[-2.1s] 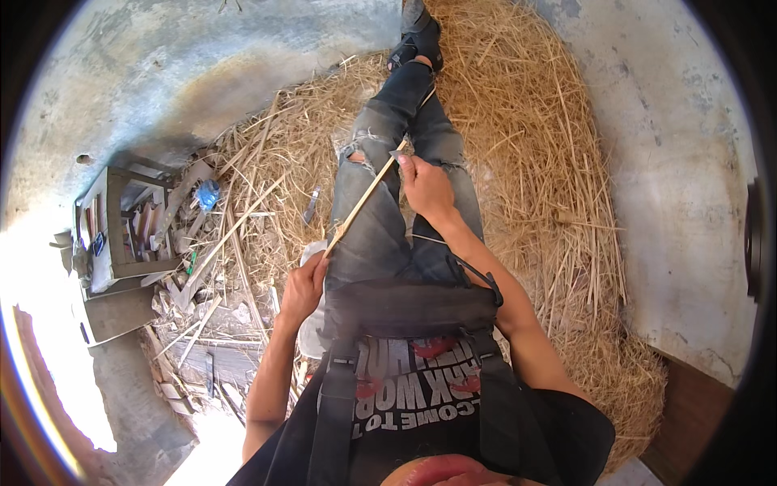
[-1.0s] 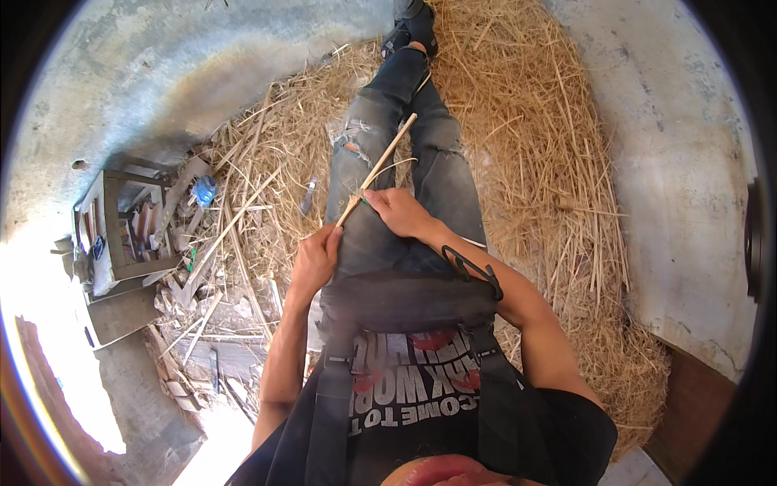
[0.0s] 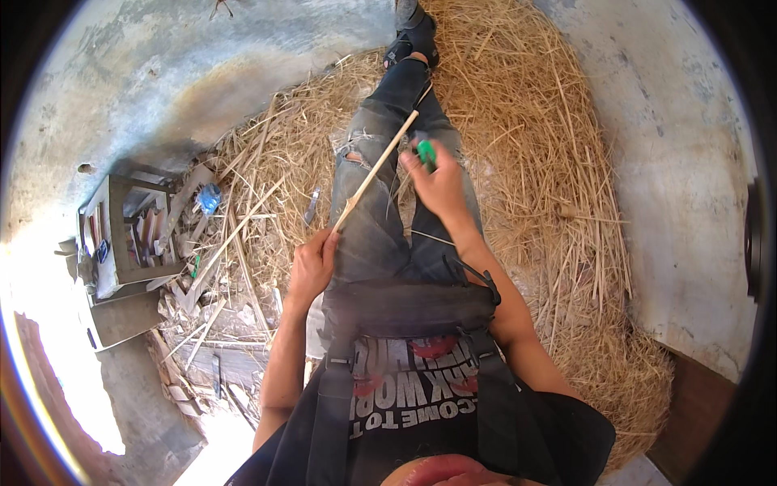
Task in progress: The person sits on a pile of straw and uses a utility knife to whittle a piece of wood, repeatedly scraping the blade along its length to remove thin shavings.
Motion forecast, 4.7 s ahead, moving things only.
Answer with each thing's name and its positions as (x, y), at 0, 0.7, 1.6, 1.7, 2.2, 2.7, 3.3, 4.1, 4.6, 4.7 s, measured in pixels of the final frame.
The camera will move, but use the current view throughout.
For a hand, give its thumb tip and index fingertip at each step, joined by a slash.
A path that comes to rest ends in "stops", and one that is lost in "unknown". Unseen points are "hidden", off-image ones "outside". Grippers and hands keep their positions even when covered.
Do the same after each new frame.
long pale wooden stick: (352, 203) (347, 221) (359, 211) (357, 215) (355, 208) (352, 215) (358, 210) (354, 211) (358, 204) (359, 205)
green utility knife: (426, 153) (398, 182) (386, 192) (380, 196) (376, 228) (415, 151) (382, 205) (405, 160) (384, 198) (385, 202)
left hand: (334, 233)/(335, 232) (332, 250)/(329, 255) (343, 240)/(337, 243) (344, 241)/(337, 243) (341, 236)/(336, 241) (339, 243)/(333, 248) (345, 235)/(341, 241) (343, 239)/(336, 244) (345, 233)/(340, 241) (348, 232)/(344, 241)
right hand: (403, 158)/(409, 161) (382, 171)/(392, 189) (370, 190)/(379, 214) (358, 203)/(371, 212) (362, 253)/(367, 250) (409, 143)/(415, 158) (367, 199)/(379, 216) (400, 152)/(404, 170) (372, 190)/(380, 203) (372, 194)/(378, 203)

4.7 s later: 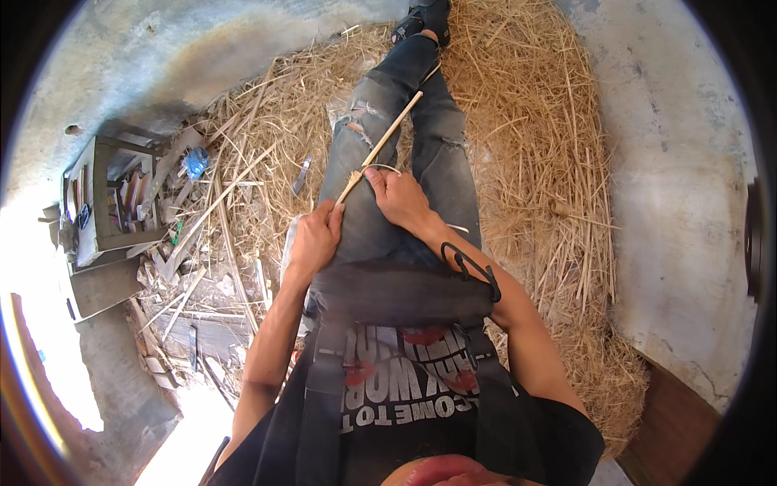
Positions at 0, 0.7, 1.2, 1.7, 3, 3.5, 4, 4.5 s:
long pale wooden stick: (354, 179) (354, 183) (355, 181) (351, 178) (339, 195) (328, 205) (318, 214) (329, 210)
green utility knife: (381, 177) (415, 133) (381, 180) (391, 160) (404, 141) (370, 182) (441, 125) (407, 152)
left hand: (340, 206)/(334, 214) (339, 213)/(331, 217) (342, 208)/(337, 212) (336, 207)/(331, 213) (319, 227)/(315, 228) (308, 233)/(305, 237) (298, 243)/(298, 247) (311, 238)/(307, 225)
right hand: (370, 168)/(374, 178) (404, 124)/(412, 148) (365, 172)/(377, 188) (392, 156)/(391, 172) (386, 149)/(404, 160) (378, 169)/(400, 172) (414, 134)/(424, 150) (397, 157)/(411, 168)

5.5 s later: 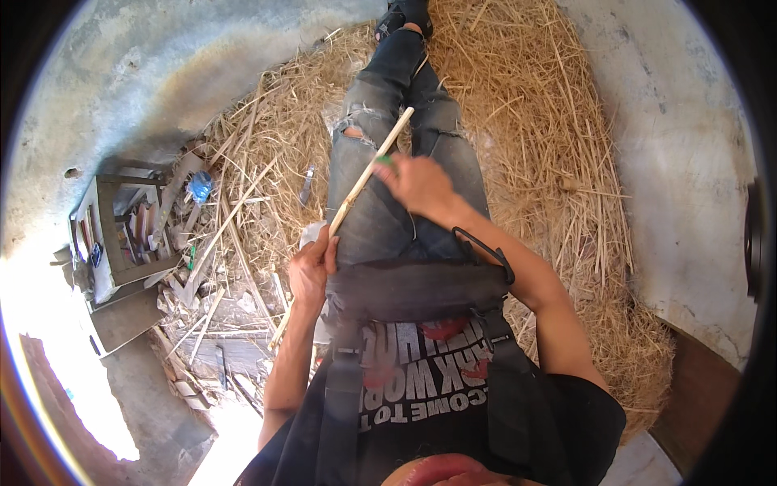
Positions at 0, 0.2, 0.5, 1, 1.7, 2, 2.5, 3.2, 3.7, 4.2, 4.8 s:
long pale wooden stick: (346, 207) (341, 210) (336, 219) (330, 225) (337, 215) (307, 204) (424, 130) (416, 135) (414, 129) (422, 116) (375, 127)
green utility knife: (385, 162) (399, 149) (412, 140) (454, 111) (410, 140) (430, 132) (422, 168) (427, 152) (414, 161) (422, 152) (442, 127)
left hand: (333, 240)/(326, 226) (327, 244)/(321, 229) (324, 251)/(317, 235) (313, 255)/(308, 240) (321, 249)/(316, 234) (323, 252)/(319, 245) (419, 181)/(411, 176) (423, 164)/(418, 161) (408, 172)/(401, 168) (417, 159)/(409, 159) (355, 169)/(359, 167)
right hand: (379, 166)/(399, 169) (382, 161)/(402, 163) (393, 154)/(413, 161) (436, 115)/(442, 127) (405, 141)/(421, 152) (433, 134)/(427, 148) (508, 176)/(499, 164) (606, 381)/(607, 378) (615, 407)/(616, 406) (732, 324)/(742, 306) (432, 122)/(417, 126)

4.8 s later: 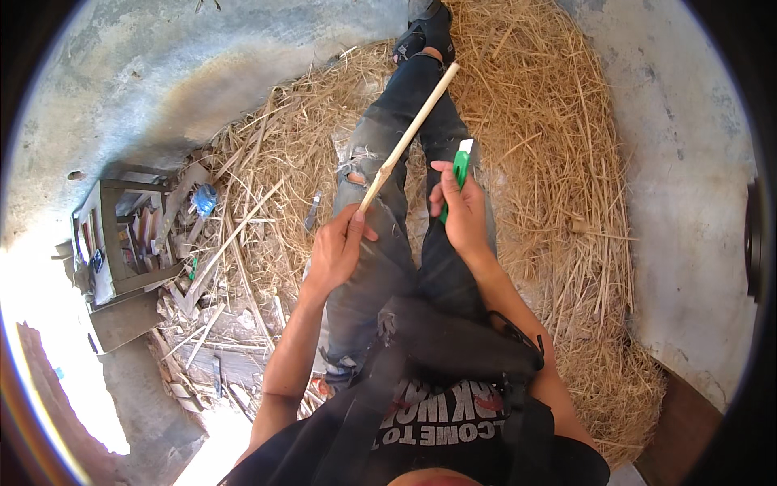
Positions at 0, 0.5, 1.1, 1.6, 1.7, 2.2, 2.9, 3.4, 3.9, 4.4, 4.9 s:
long pale wooden stick: (386, 170) (365, 215) (338, 247) (349, 251) (347, 255) (338, 271) (357, 260) (348, 283) (358, 263) (365, 238) (369, 228)
green utility knife: (456, 177) (409, 194) (429, 182) (405, 223) (420, 188) (480, 151) (389, 243) (510, 125) (457, 167) (398, 208) (412, 188)
left hand: (363, 215)/(367, 210) (345, 256)/(344, 243) (321, 286)/(322, 271) (326, 296)/(339, 285) (326, 297)/(340, 289) (315, 307)/(336, 307) (330, 300)/(356, 309) (323, 317)/(348, 321) (331, 301)/(360, 309) (340, 280)/(367, 288) (344, 268)/(369, 274)
right hand: (447, 172)/(431, 172) (412, 202)/(417, 208) (424, 193)/(435, 189) (398, 241)/(423, 229) (416, 207)/(439, 206) (453, 167)/(464, 179) (385, 255)/(412, 242) (499, 128)/(504, 154) (461, 166)/(458, 177) (401, 211)/(417, 209) (412, 192)/(427, 200)

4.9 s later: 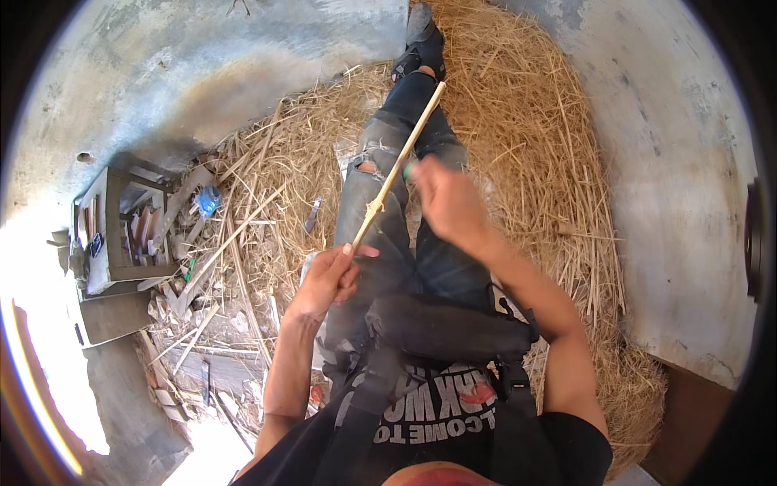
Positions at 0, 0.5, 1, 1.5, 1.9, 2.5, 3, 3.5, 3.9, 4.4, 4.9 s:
long pale wooden stick: (374, 208) (382, 211) (382, 203) (373, 205) (372, 204) (372, 206) (369, 195) (372, 185) (376, 185) (345, 196) (364, 213)
green utility knife: (413, 171) (431, 158) (429, 150) (414, 167) (420, 151) (414, 163) (396, 184) (397, 182) (399, 204) (427, 158) (399, 184)
left hand: (349, 242)/(372, 253) (354, 250)/(372, 253) (355, 244)/(373, 247) (349, 247)/(369, 250) (346, 244)/(366, 247) (347, 251)/(362, 245) (345, 239)/(364, 237) (349, 237)/(352, 229) (344, 227)/(345, 218) (319, 236)/(345, 243) (338, 248)/(360, 257)
right hand: (413, 174)/(426, 184) (426, 167)/(434, 175) (429, 150)/(439, 162) (416, 167)/(426, 175) (420, 150)/(430, 162) (415, 162)/(424, 173) (396, 183)/(407, 191) (371, 193)/(374, 185) (392, 198)/(383, 198) (423, 163)/(429, 169) (392, 195)/(421, 190)

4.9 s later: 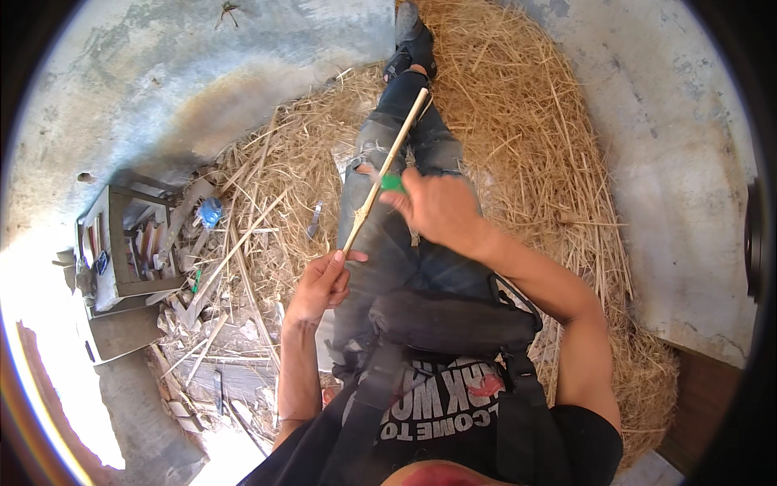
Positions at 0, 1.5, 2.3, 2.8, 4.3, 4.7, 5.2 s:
long pale wooden stick: (362, 215) (365, 213) (358, 228) (355, 235) (340, 274) stops
green utility knife: (393, 183) (452, 119) (383, 221) (378, 230) (433, 193) (412, 180) (447, 154)
left hand: (339, 252)/(362, 259) (346, 260)/(351, 252) (340, 264)/(346, 268) (338, 264)/(346, 269) (324, 304)/(325, 294) stops
right hand: (387, 195)/(416, 188) (442, 126)/(466, 129) (372, 227)/(392, 225) (369, 237)/(389, 233) (433, 194)/(426, 197) (385, 185)/(394, 178) (439, 158)/(437, 174)

